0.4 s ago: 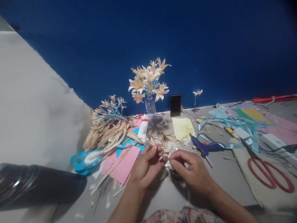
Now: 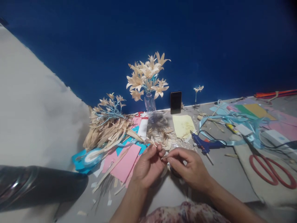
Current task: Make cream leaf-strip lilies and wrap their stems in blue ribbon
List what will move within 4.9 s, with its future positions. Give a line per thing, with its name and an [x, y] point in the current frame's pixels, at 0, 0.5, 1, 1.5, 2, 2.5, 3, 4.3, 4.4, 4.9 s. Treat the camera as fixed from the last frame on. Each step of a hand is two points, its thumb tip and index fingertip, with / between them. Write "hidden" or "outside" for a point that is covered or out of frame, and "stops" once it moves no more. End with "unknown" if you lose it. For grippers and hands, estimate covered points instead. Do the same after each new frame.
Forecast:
cream leaf-strip lily: [155, 146] [156, 145] [157, 146] [159, 148] [159, 151] [159, 151] [159, 153] [162, 154] [162, 154] [171, 167]
left hand: [157, 147]/[156, 147] [159, 147]/[158, 147] [159, 148]/[158, 148] [163, 152]/[161, 152] [165, 154]/[161, 158] [168, 156]/[164, 160] [168, 157]/[165, 159] [171, 159]/[164, 160] [171, 159]/[164, 160] [172, 165]/[177, 162]
right hand: [169, 159]/[168, 163] [169, 158]/[167, 161] [170, 160]/[168, 163] [170, 159]/[169, 167] [172, 162]/[170, 170] [172, 163]/[171, 171] [172, 163]/[170, 172] [171, 162]/[171, 171] [171, 162]/[171, 171] [175, 158]/[174, 163]

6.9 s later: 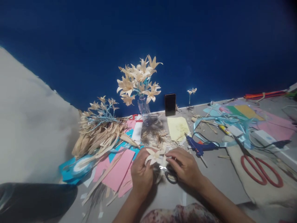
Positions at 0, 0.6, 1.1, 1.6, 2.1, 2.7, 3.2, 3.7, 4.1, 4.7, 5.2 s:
cream leaf-strip lily: [155, 157] [150, 144] [153, 152] [148, 146] [132, 143] [138, 136] [138, 136] [139, 136] [146, 140] [147, 143] [154, 144]
thin wire stem: hidden hidden hidden hidden hidden [155, 116] [152, 115] [153, 114] [151, 148] [158, 151] [164, 153]
left hand: [152, 157]/[156, 156] [153, 151]/[151, 153] [151, 155]/[152, 156] [147, 152]/[147, 152] [140, 151]/[139, 152] [139, 141]/[143, 145] [139, 141]/[143, 146] [144, 143]/[144, 145] [154, 150]/[153, 152] [154, 152]/[155, 154] [154, 152]/[154, 149]
right hand: [169, 159]/[166, 158] [192, 180]/[189, 181] [193, 182]/[192, 186] [197, 178]/[192, 177] [202, 169]/[204, 182] [161, 121]/[162, 119] [158, 118]/[158, 115] [160, 115]/[159, 116] [158, 146]/[155, 147] [160, 148]/[159, 152] [166, 149]/[163, 152]

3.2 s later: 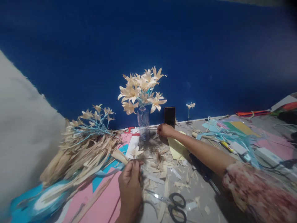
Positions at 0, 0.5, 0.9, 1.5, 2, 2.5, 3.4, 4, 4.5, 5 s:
cream leaf-strip lily: [136, 153] [138, 153] [147, 159] [148, 162] [158, 163] [155, 166] [156, 177] [167, 177] [169, 196] [170, 197]
thin wire stem: [151, 128] [153, 127] [157, 169] [164, 174] [176, 178] [175, 179] [178, 201] [174, 197] [170, 192] [172, 194]
left hand: [137, 160]/[142, 167] [143, 163]/[143, 166] [158, 173]/[155, 176] [158, 175]/[157, 179] [159, 175]/[157, 171] [159, 175]/[153, 176] [153, 185]/[155, 189] [164, 184]/[161, 185] [165, 185]/[165, 184] [165, 184]/[168, 201]
right hand: [157, 132]/[157, 129] [161, 128]/[160, 130] [164, 166]/[159, 168] [166, 170]/[164, 175] [174, 171]/[172, 176] [175, 174]/[170, 177] [177, 190]/[171, 195] [179, 194]/[170, 195] [177, 189]/[170, 189] [177, 188]/[172, 190]

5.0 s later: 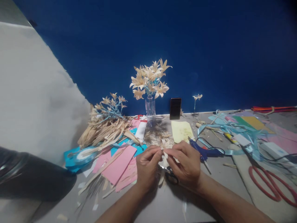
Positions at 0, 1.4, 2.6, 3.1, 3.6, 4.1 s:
cream leaf-strip lily: [164, 158] [164, 148] [155, 146] [150, 157] [150, 148] [156, 148]
left hand: [162, 151]/[162, 161] [161, 152]/[164, 151] [156, 148]/[153, 154] [153, 153]/[148, 166] [151, 154]/[146, 155] [152, 150]/[150, 154]
right hand: [170, 152]/[165, 152] [170, 152]/[166, 153] [169, 150]/[168, 154] [166, 150]/[165, 153] [161, 152]/[161, 155] [162, 148]/[162, 152]

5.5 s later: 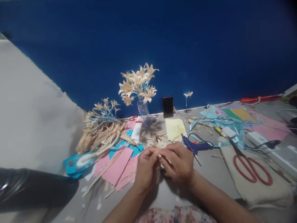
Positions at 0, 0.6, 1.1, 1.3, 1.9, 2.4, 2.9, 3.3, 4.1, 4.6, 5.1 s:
cream leaf-strip lily: [161, 151] [156, 142] [161, 141] [161, 141] [161, 143] [161, 144] [167, 144] [168, 147] [162, 156] [160, 149] [166, 146]
thin wire stem: [160, 156] [170, 146] [175, 147] [175, 149] [170, 146] [166, 152] [172, 151] [170, 151] [176, 149] hidden hidden
left hand: [160, 151]/[158, 157] [157, 146]/[161, 144] [164, 150]/[160, 149] [159, 145]/[158, 151] [161, 146]/[163, 149] [165, 153]/[162, 151] [171, 153]/[166, 153] [172, 155]/[168, 156] [171, 163]/[164, 166] [162, 156]/[163, 156] [169, 150]/[167, 151]
right hand: [163, 154]/[159, 153] [175, 148]/[169, 146] [179, 146]/[174, 145] [178, 149]/[174, 146] [174, 148]/[170, 148] [171, 151]/[166, 150] [175, 153]/[172, 149] [175, 150]/[171, 149] [180, 151]/[177, 152] [200, 148]/[194, 145] [176, 157]/[174, 157]

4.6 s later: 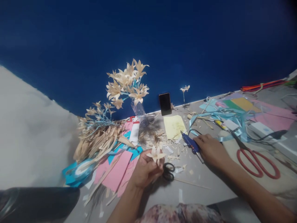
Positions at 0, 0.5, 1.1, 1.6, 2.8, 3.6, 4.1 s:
cream leaf-strip lily: [155, 155] [162, 150] [150, 150] [140, 148] [152, 136] [154, 150] [147, 143]
left hand: [157, 164]/[160, 161] [166, 154]/[164, 155] [146, 155]/[149, 159] [146, 154]/[145, 159] [146, 155]/[146, 153] [159, 155]/[162, 157] [154, 151]/[152, 154]
right hand: [201, 145]/[194, 142] [175, 160]/[173, 161] [166, 155]/[169, 156] [162, 124]/[161, 124] [159, 153]/[157, 155] [163, 149]/[158, 150] [163, 151]/[159, 151]

